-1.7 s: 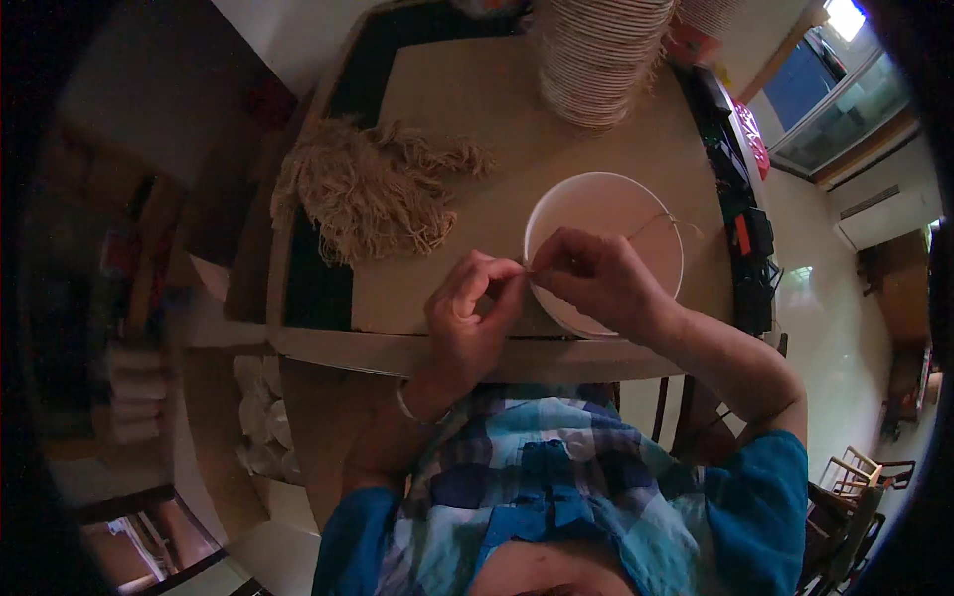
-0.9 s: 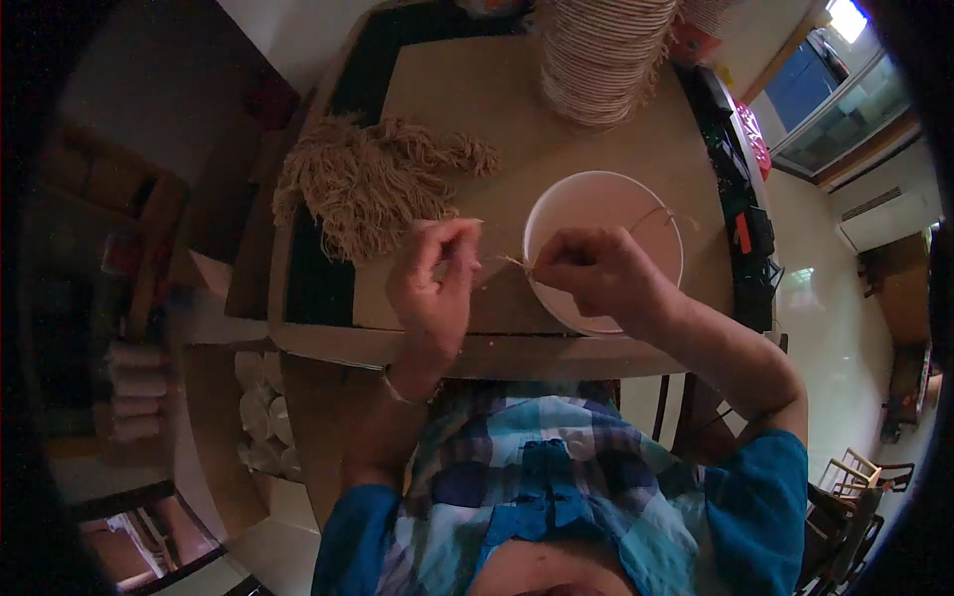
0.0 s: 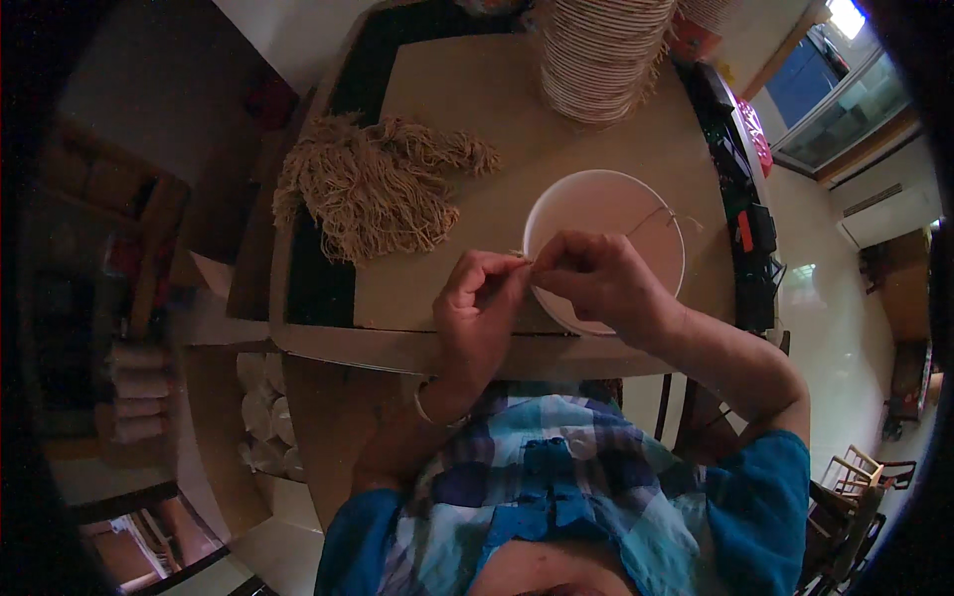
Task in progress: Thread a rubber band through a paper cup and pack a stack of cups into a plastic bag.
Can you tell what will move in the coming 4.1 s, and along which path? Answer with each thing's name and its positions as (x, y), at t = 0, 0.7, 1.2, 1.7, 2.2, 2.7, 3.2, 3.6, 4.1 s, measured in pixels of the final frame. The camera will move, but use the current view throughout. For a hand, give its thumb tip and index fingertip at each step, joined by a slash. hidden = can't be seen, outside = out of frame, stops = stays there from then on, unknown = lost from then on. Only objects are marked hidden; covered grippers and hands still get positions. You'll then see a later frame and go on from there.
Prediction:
right hand: (543, 284)/(543, 283) (543, 279)/(541, 276) (544, 279)/(539, 273) (545, 280)/(543, 276) (545, 278)/(552, 273) (546, 277)/(549, 268) (543, 273)/(540, 269) (546, 277)/(546, 271) (550, 271)/(546, 264)

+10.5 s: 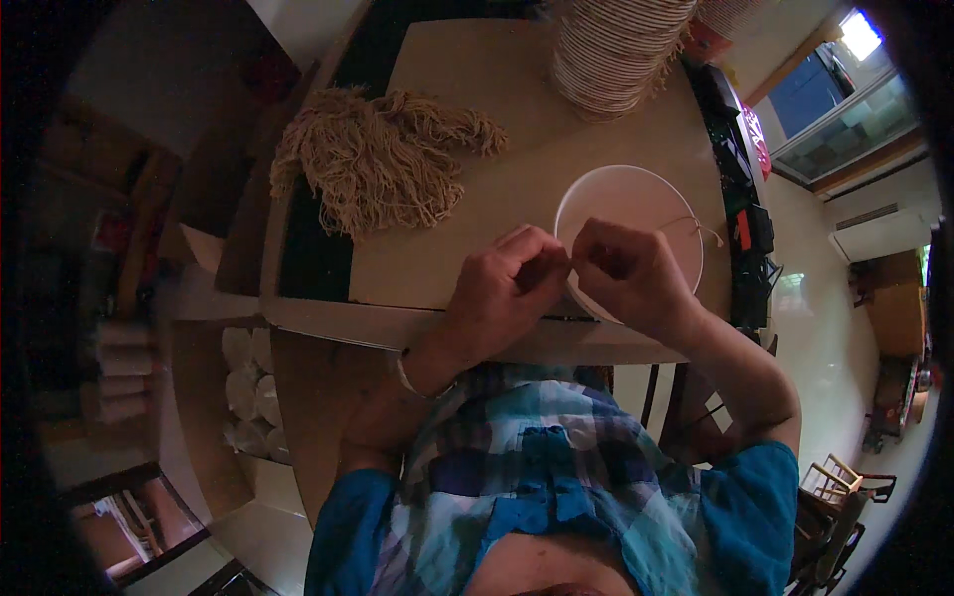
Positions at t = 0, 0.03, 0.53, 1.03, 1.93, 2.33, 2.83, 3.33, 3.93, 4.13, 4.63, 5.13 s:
tan twine string: (662, 226) (662, 227) (662, 222) (661, 221) (645, 225) (659, 213) (596, 268) (650, 216) (648, 211) (649, 210) (584, 267) (592, 265)
left hand: (560, 270)/(555, 257) (560, 270)/(556, 257) (564, 272)/(560, 262) (565, 271)/(565, 262) (565, 271)/(565, 263) (565, 272)/(565, 264) (565, 273)/(566, 267) stops
right hand: (583, 269)/(581, 269) (584, 270)/(582, 269) (585, 273)/(581, 270) (585, 265)/(583, 267) (583, 271)/(591, 261) (587, 267)/(589, 260) (602, 249)/(599, 246) (585, 271)/(594, 261) (591, 267)/(591, 261) (596, 265)/(589, 260) (602, 267)/(593, 261) (598, 266)/(599, 257)

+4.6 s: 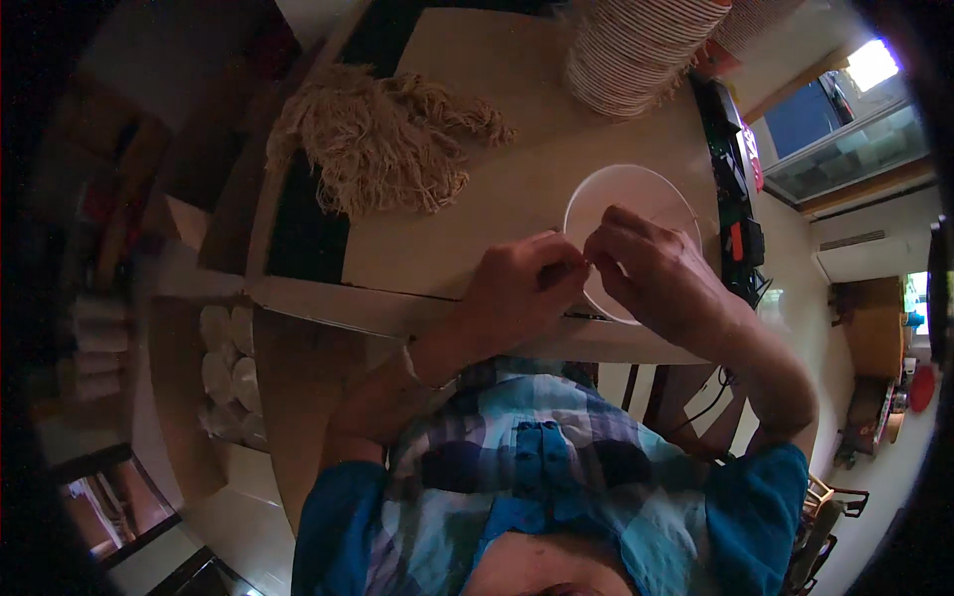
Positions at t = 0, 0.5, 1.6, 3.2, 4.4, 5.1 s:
tan twine string: (593, 264) (601, 262) (601, 263) (602, 260) (669, 226) (596, 265)
right hand: (611, 265)/(603, 259) (607, 264)/(610, 255) (616, 266)/(615, 248) (619, 255)/(621, 249) (607, 270)/(605, 268) (612, 268)/(609, 261)

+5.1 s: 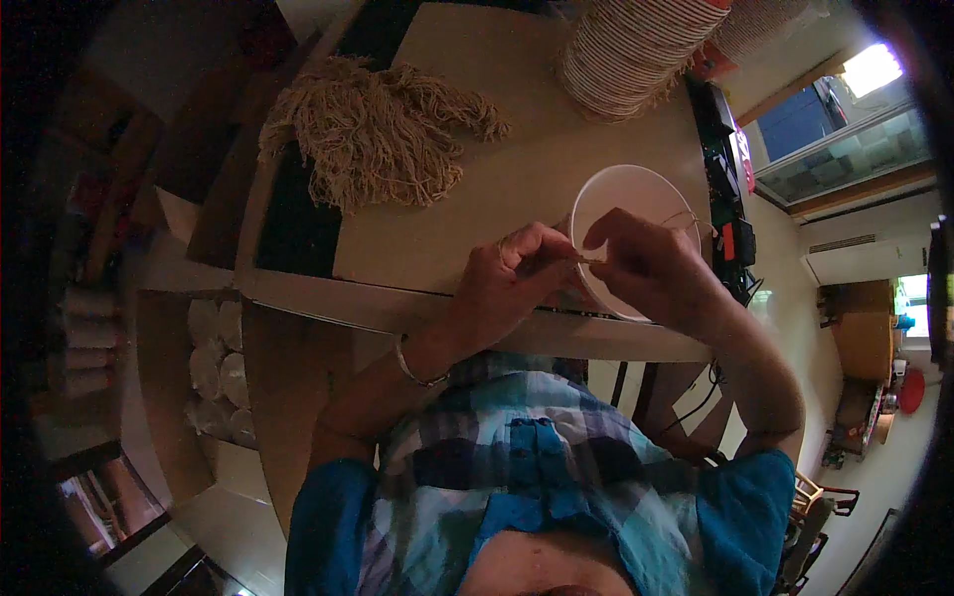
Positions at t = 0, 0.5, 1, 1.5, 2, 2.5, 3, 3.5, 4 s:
left hand: (570, 264)/(570, 257) (542, 248)/(544, 231) (570, 268)/(566, 252) (568, 267)/(564, 257) (567, 268)/(561, 259) (560, 274)/(553, 264) (548, 278)/(548, 258) (573, 270)/(572, 259) (572, 278)/(574, 269)
right hand: (607, 264)/(603, 257) (598, 263)/(603, 259) (602, 265)/(601, 263) (595, 271)/(595, 259) (598, 268)/(599, 262) (604, 272)/(612, 265) (600, 274)/(605, 271) (604, 263)/(605, 259) (616, 254)/(603, 226)

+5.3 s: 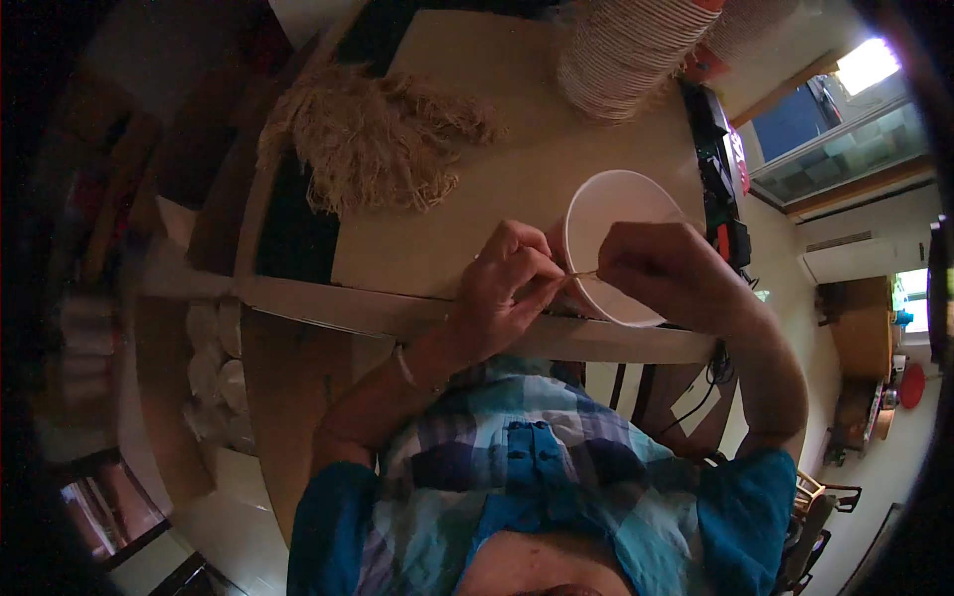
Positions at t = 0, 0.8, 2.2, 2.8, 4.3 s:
tan twine string: (590, 273) (587, 270) (580, 267) (603, 256) (602, 264)
left hand: (557, 281)/(555, 273) (570, 284)/(575, 269) (564, 277)/(564, 265) (554, 273)/(555, 267) (567, 283)/(592, 254)
right hand: (608, 281)/(615, 281) (608, 270)/(604, 265) (595, 263)/(596, 260) (627, 254)/(607, 219) (619, 246)/(605, 223)

